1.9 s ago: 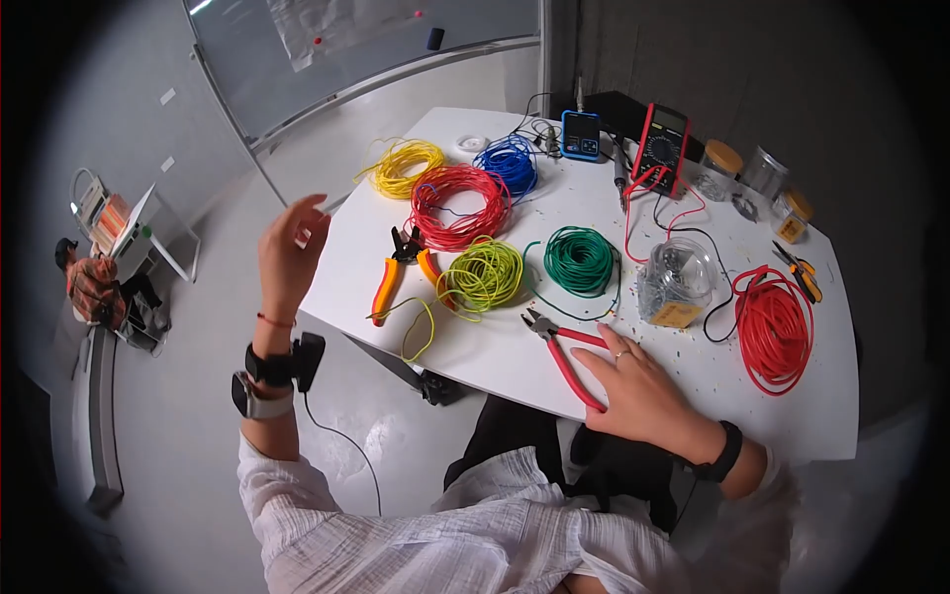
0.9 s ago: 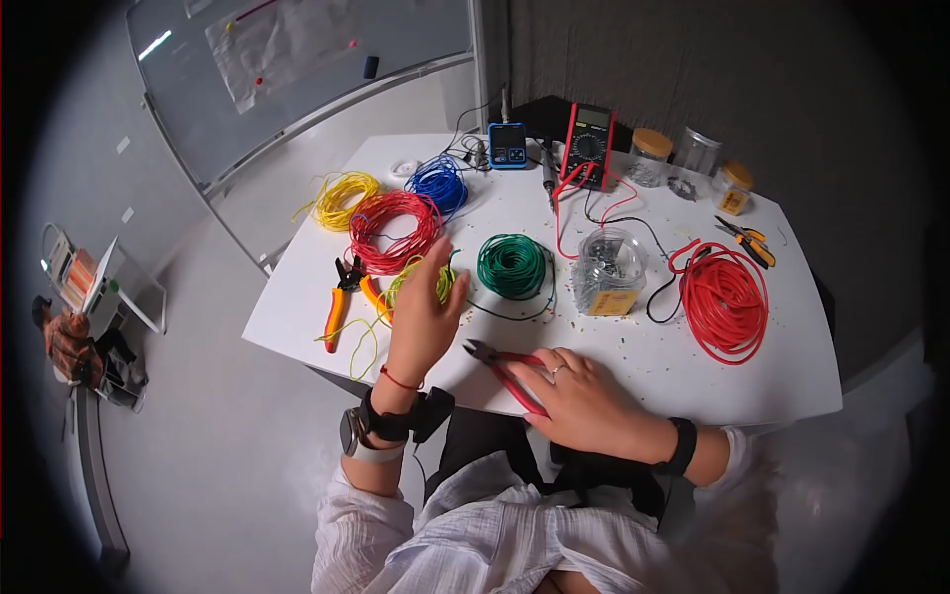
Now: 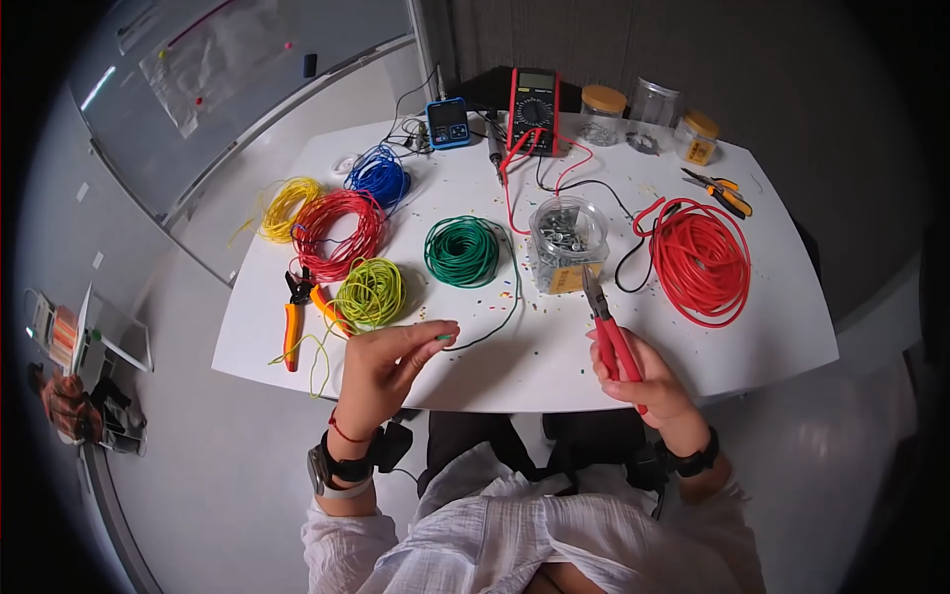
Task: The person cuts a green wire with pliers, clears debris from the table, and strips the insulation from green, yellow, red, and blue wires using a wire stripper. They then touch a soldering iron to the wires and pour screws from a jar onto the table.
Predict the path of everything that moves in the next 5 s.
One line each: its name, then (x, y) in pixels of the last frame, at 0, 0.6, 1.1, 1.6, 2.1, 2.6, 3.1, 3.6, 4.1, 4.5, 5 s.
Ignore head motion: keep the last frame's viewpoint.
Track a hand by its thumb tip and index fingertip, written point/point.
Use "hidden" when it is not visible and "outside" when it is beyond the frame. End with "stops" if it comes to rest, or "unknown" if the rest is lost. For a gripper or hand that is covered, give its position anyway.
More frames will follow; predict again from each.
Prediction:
red-handled cutting pliers: (609, 330) (617, 327) (597, 326) (580, 351) (569, 367) (549, 387) (529, 397) (531, 400) (550, 402) (547, 402) (542, 403)
left hand: (441, 347)/(447, 330) (423, 334)/(434, 315) (442, 344)/(440, 340) (459, 351)/(466, 350) (462, 355)/(471, 337) (468, 364)/(466, 355) unknown
right hand: (610, 393)/(589, 338) (610, 389)/(598, 329) (593, 389)/(575, 331) (566, 400)/(574, 339) (554, 418)/(560, 359) (549, 412)/(553, 364) (544, 423)/(541, 378) (548, 430)/(538, 382) (552, 432)/(542, 394) unknown

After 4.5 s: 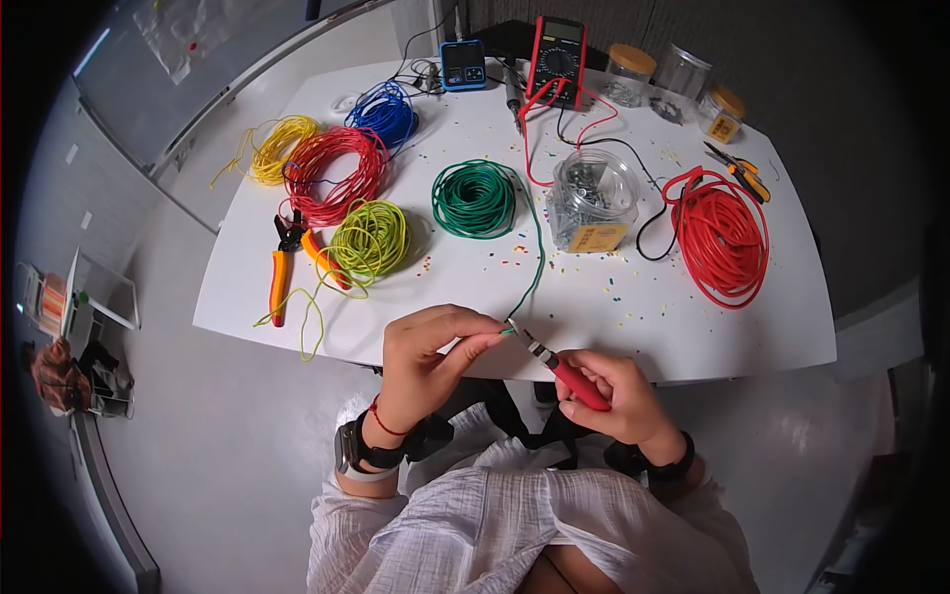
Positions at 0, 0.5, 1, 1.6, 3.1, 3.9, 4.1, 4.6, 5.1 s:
red-handled cutting pliers: (566, 372) (560, 373) (561, 374) (556, 375) (815, 306) (776, 284) (783, 284) (784, 297) (784, 297)
left hand: (495, 339)/(492, 331) (493, 340)/(492, 332) (496, 343)/(492, 339) (490, 347)/(486, 342) (451, 332)/(442, 331) (454, 338)/(449, 333) (449, 335)/(446, 323) (223, 300)/(226, 310) (279, 291)/(266, 302)

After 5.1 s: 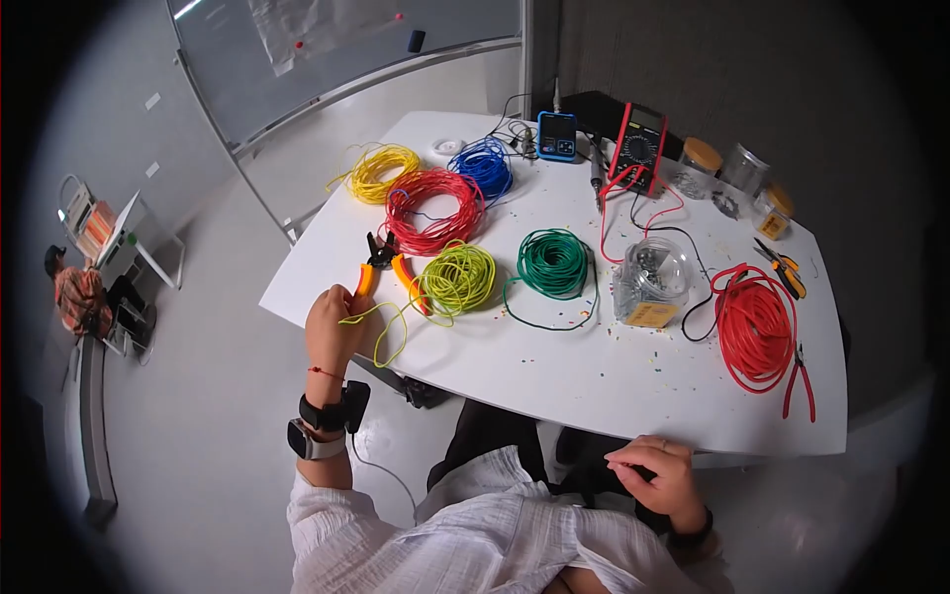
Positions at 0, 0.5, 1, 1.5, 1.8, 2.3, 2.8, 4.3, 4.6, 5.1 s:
red-handled cutting pliers: (799, 377) (799, 377) (799, 373) (797, 379) (839, 356) (413, 284) (394, 262) stops
yellow wire coil: (384, 174) (384, 174) (383, 175) (379, 177) (380, 178) (374, 178) stops
left hand: (361, 299)/(346, 305) (310, 221)/(310, 188) (347, 222)/(345, 216) (367, 231)/(368, 226) (370, 233)/(374, 226) (365, 238)/(364, 232) (364, 246)/(363, 237) (373, 248)/(371, 236) stops
right hand: (617, 469)/(616, 456) (807, 403)/(822, 396) (792, 396)/(817, 380) (803, 402)/(814, 381) (824, 365)/(832, 358) (446, 326)/(452, 279) (431, 298)/(446, 256) (441, 292)/(451, 260) stops

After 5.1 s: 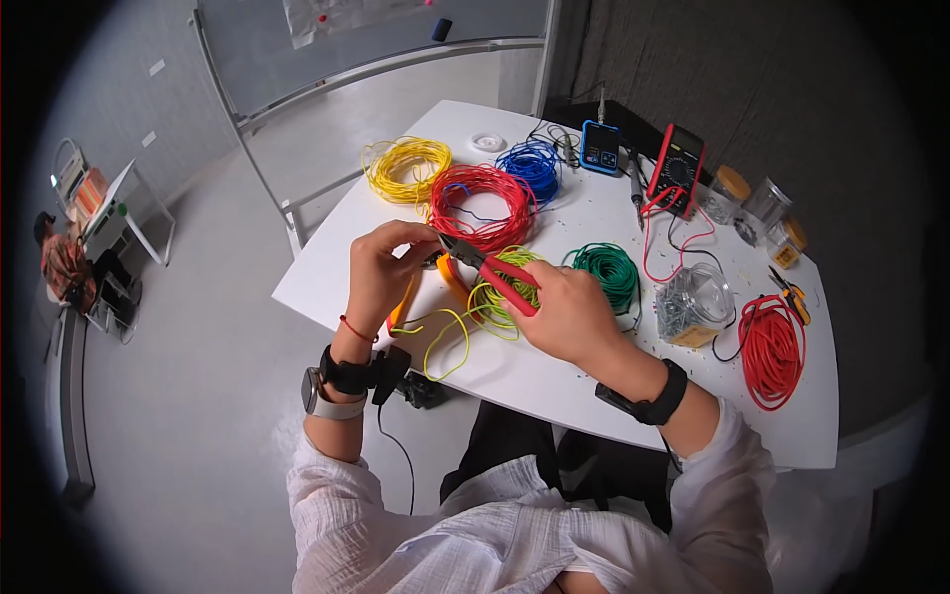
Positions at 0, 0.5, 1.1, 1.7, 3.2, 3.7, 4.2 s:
red-handled cutting pliers: (494, 270) (588, 287) (851, 421) (811, 404) (823, 413) stops
open clear jar of screws: (693, 306) (693, 306) (693, 306) (693, 306) (693, 305) (781, 333) (800, 440)
left hand: (428, 246)/(431, 237) (436, 243)/(435, 230) (407, 235)/(415, 203) (566, 426)/(583, 406) (634, 428)/(662, 380) (645, 441)/(677, 411) (676, 439)/(708, 411)
right hand: (510, 304)/(524, 275) (581, 340)/(585, 307) (843, 428)/(842, 417) (806, 414)/(822, 404) (709, 336)/(714, 318) (798, 371)/(810, 362) (799, 479)/(816, 472)

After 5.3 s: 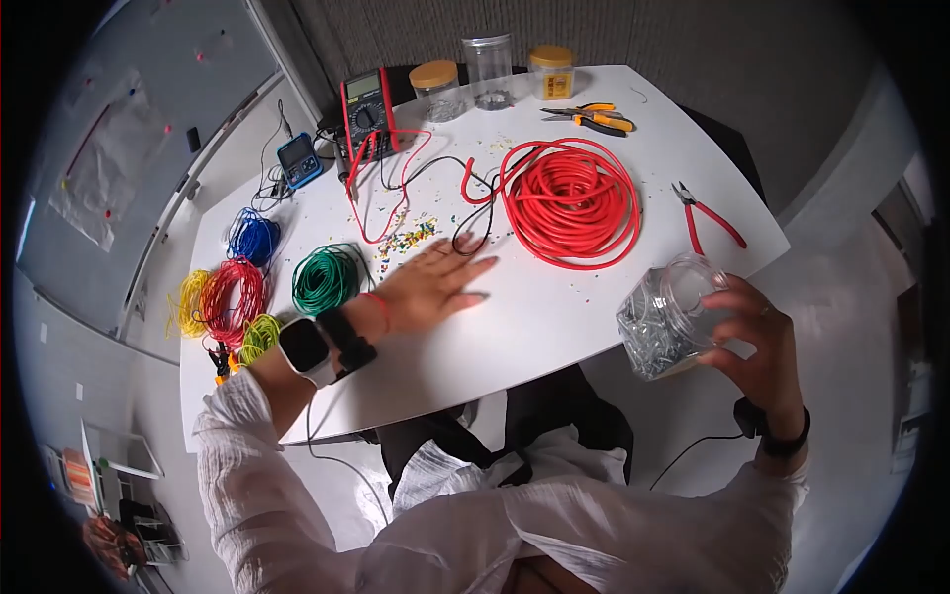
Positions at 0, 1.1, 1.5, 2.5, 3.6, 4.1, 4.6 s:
open clear jar of screws: (672, 316) (621, 321) (526, 331) (464, 284) stops
left hand: (478, 306)/(493, 263) (437, 312)/(434, 254) (429, 338)/(401, 285) (315, 377)/(318, 362) (399, 444)/(386, 424) (436, 436)/(441, 415) (333, 424)/(319, 394)
right hand: (702, 360)/(727, 343) (656, 362)/(673, 342) (565, 366)/(574, 344) (474, 376)/(452, 363) (494, 446)/(489, 441) (514, 450)/(509, 442) (489, 453)/(484, 448)

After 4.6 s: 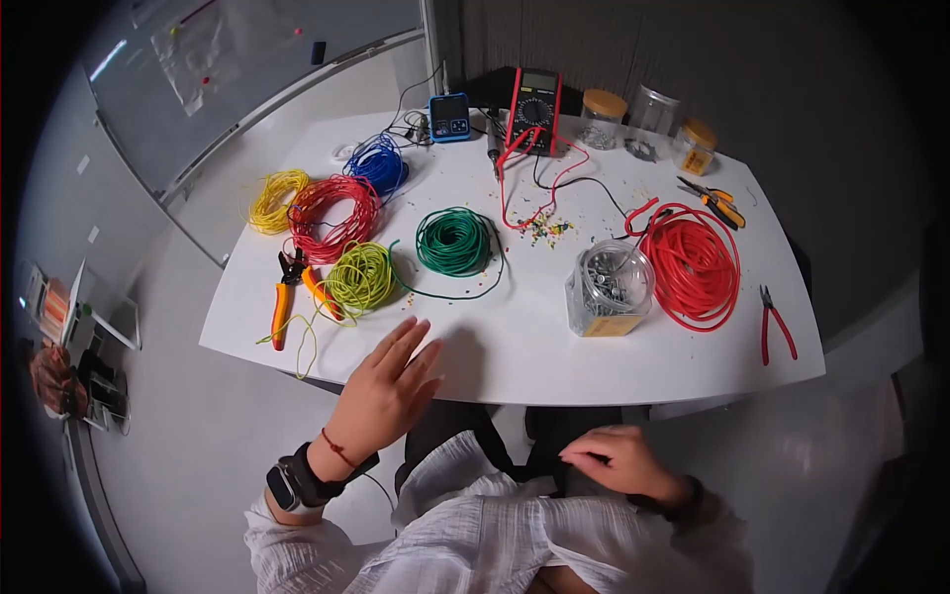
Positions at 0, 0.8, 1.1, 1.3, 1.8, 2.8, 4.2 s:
green wire coil: (454, 241) (448, 242) (441, 223) (446, 173) (522, 168) (669, 233) (589, 163)
colorful wire insulation scraps: (545, 230) (545, 230) (545, 230) (545, 230) (542, 228) (520, 227) (561, 235)
left hand: (432, 383)/(438, 348) (449, 372)/(427, 311) (453, 364)/(437, 303) (448, 368)/(428, 304) (525, 270)/(486, 225) (498, 216)/(453, 196) (532, 403)/(557, 351)
right hand: (571, 459)/(569, 452) (466, 269)/(465, 249) (456, 250)/(454, 226) (449, 208)/(465, 169) (518, 175)/(515, 172) (717, 238)/(673, 228) (620, 138)/(595, 143)

